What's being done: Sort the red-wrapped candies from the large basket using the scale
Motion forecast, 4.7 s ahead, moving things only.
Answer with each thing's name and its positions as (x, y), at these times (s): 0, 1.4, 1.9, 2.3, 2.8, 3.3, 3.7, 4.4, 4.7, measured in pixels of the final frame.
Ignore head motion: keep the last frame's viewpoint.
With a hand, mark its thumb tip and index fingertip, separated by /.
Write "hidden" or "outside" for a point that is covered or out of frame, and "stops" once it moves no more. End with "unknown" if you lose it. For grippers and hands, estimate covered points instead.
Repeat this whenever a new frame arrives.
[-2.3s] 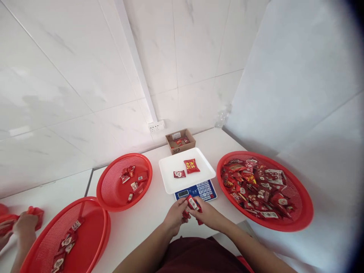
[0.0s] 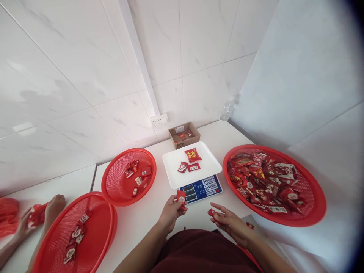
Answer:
small narrow red candy: (212, 214) (186, 177) stops
flat red packet with round logo: (181, 198) (196, 212) (195, 211) (195, 211) (188, 191) (178, 167) (182, 156) stops
left hand: (184, 196)/(183, 198) (195, 208)/(193, 217) (193, 205)/(190, 216) (190, 203)/(189, 213) (183, 186)/(181, 194) (178, 164)/(176, 170) (180, 161)/(181, 163) (192, 175)/(192, 166) (188, 176)/(187, 169)
right hand: (212, 215)/(211, 204) (197, 208)/(201, 214) (195, 207)/(199, 214) (195, 207)/(198, 214) (203, 205)/(206, 212) (208, 207)/(209, 214) (209, 209)/(210, 215) (208, 210)/(210, 215) (212, 208)/(212, 213)

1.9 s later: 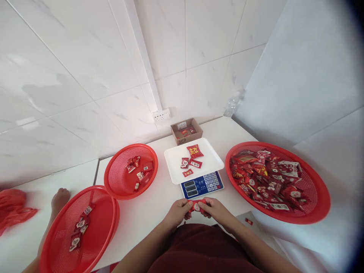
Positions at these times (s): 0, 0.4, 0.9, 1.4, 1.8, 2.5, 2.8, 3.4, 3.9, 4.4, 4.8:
flat red packet with round logo: (196, 206) (196, 205) (190, 187) (179, 163) (184, 152) stops
left hand: (194, 200)/(191, 210) (192, 198)/(191, 207) (185, 182)/(183, 189) (180, 160)/(177, 165) (182, 157)/(182, 159) (194, 171)/(194, 162) (189, 171)/(189, 164) (175, 208)/(179, 207) (178, 207)/(182, 207) (181, 204)/(185, 205) (189, 175)/(191, 174)
right hand: (197, 202)/(200, 209) (197, 202)/(199, 209) (204, 200)/(207, 207) (209, 203)/(210, 209) (210, 204)/(211, 210) (210, 205)/(211, 210) (213, 203)/(213, 209) (233, 192)/(235, 182) (234, 193)/(235, 181) (234, 193)/(235, 182) (240, 191)/(237, 182)

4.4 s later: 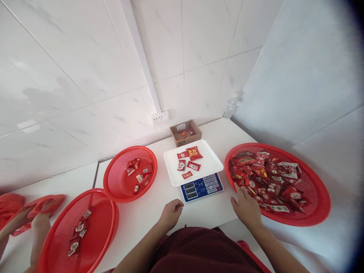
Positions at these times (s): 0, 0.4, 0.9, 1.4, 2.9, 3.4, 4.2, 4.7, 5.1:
red candy with white picture: (181, 165) (181, 165) (181, 165) (182, 164) (125, 186) (125, 186) hidden hidden hidden
red candy with long white label: (193, 165) (193, 165) (193, 165) (193, 165) (193, 165) (179, 162) (128, 187) (128, 187) hidden
flat red packet with round logo: (183, 155) (183, 155) (183, 155) (183, 155) (183, 155) (183, 155) (183, 155) (170, 160) (126, 176)
left hand: (181, 207)/(184, 207) (188, 178)/(190, 176) (188, 178)/(189, 173) (185, 169)/(182, 159) (183, 170)/(187, 163) (176, 169)/(178, 160) (183, 159)/(184, 153) (170, 162)/(171, 158) (128, 177)/(126, 174)

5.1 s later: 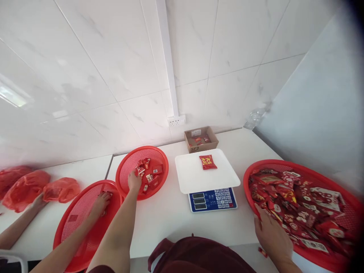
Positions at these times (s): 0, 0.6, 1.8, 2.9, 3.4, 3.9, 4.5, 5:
red snack packet with yellow lettering: (208, 162) (209, 161) hidden (135, 183) stops
red candy with white lettering: hidden hidden hidden hidden hidden (284, 205) (207, 183) (204, 176)
left hand: (139, 174)/(137, 171) (213, 169)/(211, 158) unknown
right hand: (257, 215)/(257, 205) (258, 215)/(256, 205) (256, 216)/(256, 205) (270, 206)/(278, 200) (272, 205)/(274, 198) (267, 199)/(265, 194) (206, 180)/(207, 179) (213, 178)/(214, 168)

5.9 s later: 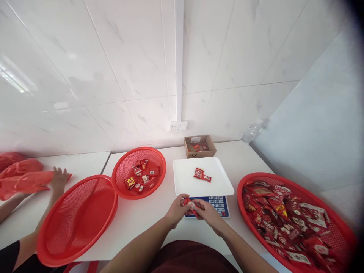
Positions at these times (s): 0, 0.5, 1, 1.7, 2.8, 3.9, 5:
flat red packet with round logo: (195, 206) (215, 184) stops
large red printed snack packet: hidden hidden hidden (255, 204) (203, 199) (193, 175) (193, 172)
left hand: (193, 203)/(190, 197) (184, 204)/(182, 201) (184, 211)/(183, 210) (186, 217)/(186, 214) (200, 194)/(201, 201) (212, 186)/(214, 178) (179, 210)/(179, 209)
right hand: (192, 205)/(190, 203) (258, 203)/(263, 194) (256, 201)/(261, 197) (250, 204)/(251, 209) (209, 206)/(207, 208) (224, 229)/(221, 225) (251, 213)/(252, 211)

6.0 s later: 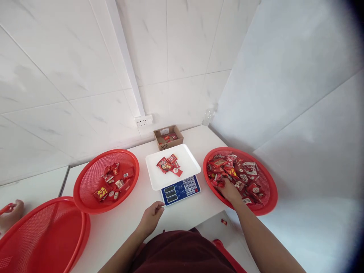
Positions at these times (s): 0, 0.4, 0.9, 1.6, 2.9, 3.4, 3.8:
small bright red candy: hidden hidden hidden (178, 202) (180, 209) (171, 210) (173, 211)
left hand: (163, 208)/(165, 205) (163, 209)/(164, 207) (167, 207)/(169, 205) (176, 198)/(175, 207) (181, 204)/(177, 209) (172, 207)/(169, 210) (174, 207)/(171, 210)
right hand: (216, 185)/(220, 181) (233, 179)/(233, 182) unknown

